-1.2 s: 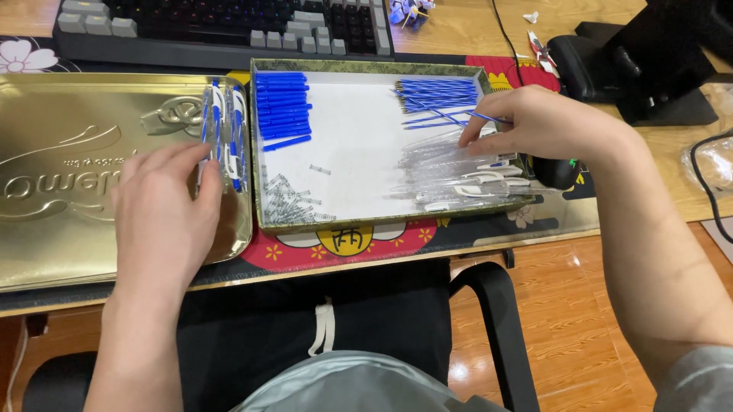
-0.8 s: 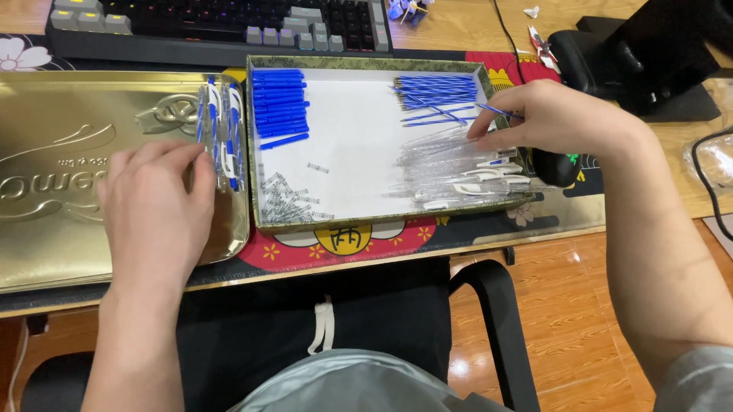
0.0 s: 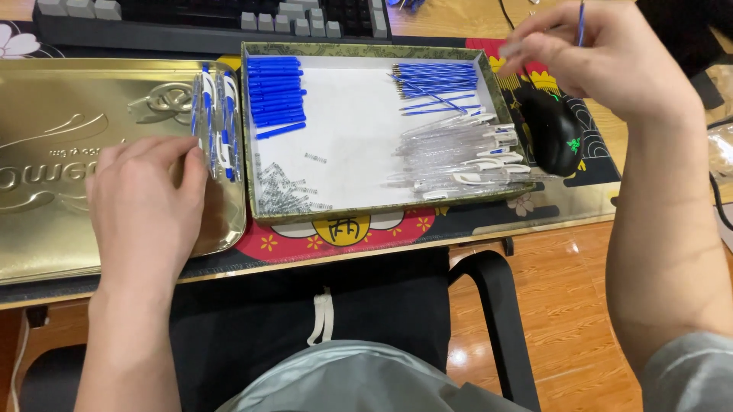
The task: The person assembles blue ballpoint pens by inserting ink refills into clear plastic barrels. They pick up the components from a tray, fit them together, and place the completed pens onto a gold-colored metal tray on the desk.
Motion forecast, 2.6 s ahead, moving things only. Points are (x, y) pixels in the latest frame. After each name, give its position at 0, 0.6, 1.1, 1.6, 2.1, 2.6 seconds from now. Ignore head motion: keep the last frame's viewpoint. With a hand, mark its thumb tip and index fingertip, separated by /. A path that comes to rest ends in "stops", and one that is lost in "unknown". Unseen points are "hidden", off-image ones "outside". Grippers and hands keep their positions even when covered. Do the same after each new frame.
blue ink refill: (581, 23) (506, 92) (509, 88) (551, 30) (434, 173) (404, 133)
clear pen with blue and white clip: (195, 120) (195, 120) (188, 133) (99, 67) (300, 145) (307, 160)
left hand: (193, 153)/(200, 149) (191, 159)/(192, 154) (187, 164)/(181, 154) (92, 114)/(80, 92) (288, 128)/(300, 138) (327, 158)/(319, 152)
right hand: (521, 39)/(516, 52) (471, 134)/(474, 131) (475, 113)/(477, 120) outside/(496, 18) (362, 159)/(328, 151) (378, 117)/(337, 145)

